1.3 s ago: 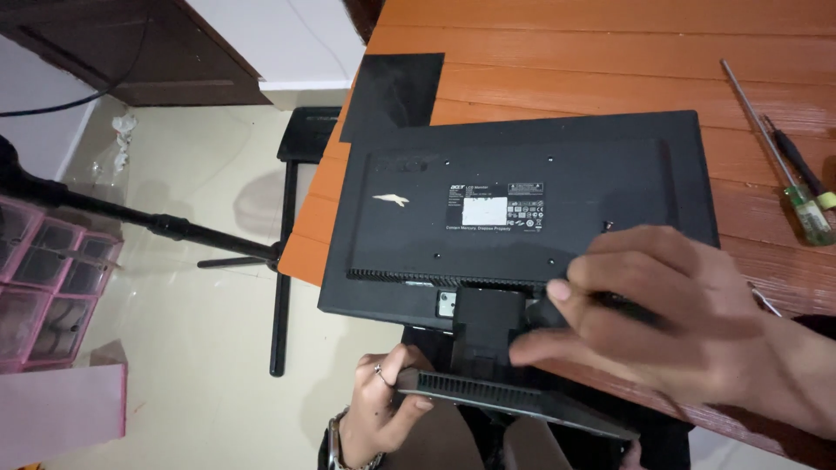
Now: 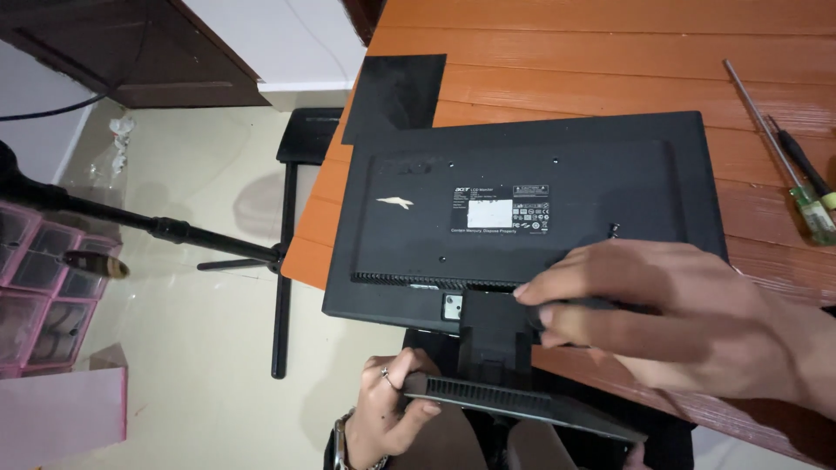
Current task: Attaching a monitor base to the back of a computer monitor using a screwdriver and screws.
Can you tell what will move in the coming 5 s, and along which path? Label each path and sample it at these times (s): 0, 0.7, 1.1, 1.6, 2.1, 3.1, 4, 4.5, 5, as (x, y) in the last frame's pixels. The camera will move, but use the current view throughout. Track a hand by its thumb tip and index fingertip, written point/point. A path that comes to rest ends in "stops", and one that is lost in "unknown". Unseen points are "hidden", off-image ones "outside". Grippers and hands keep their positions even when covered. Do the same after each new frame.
black-handled screwdriver: (568, 311) (572, 306) (564, 306) (547, 347) (569, 307) (540, 304) (559, 300) (548, 319) (572, 310)
right hand: (577, 324)/(544, 317) (548, 340)/(537, 323) (544, 346)/(526, 322) (546, 359)/(529, 371) (530, 379)/(514, 324) (582, 289)/(558, 263) (571, 319)/(528, 287) (520, 346)/(588, 327) (572, 360)/(545, 319)

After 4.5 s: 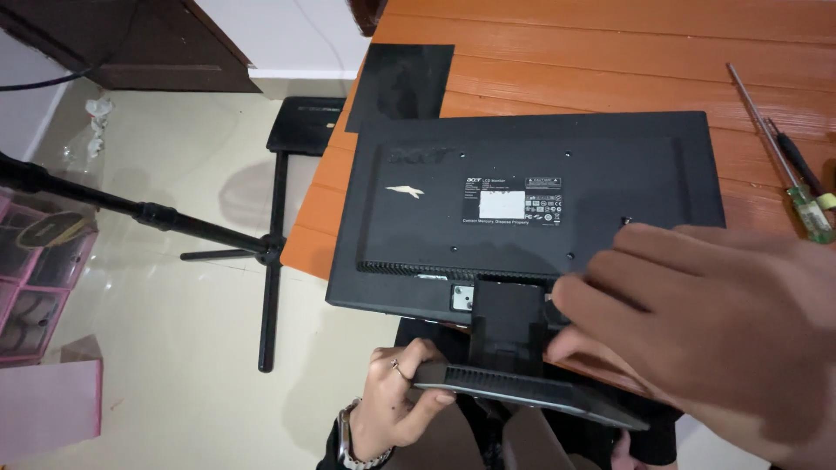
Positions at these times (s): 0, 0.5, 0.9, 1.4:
black-handled screwdriver: (572, 308) (589, 302) (580, 304) (590, 289)
right hand: (544, 335)/(612, 317) (588, 350)/(562, 310) (628, 400)/(569, 311) (625, 331)/(573, 280)

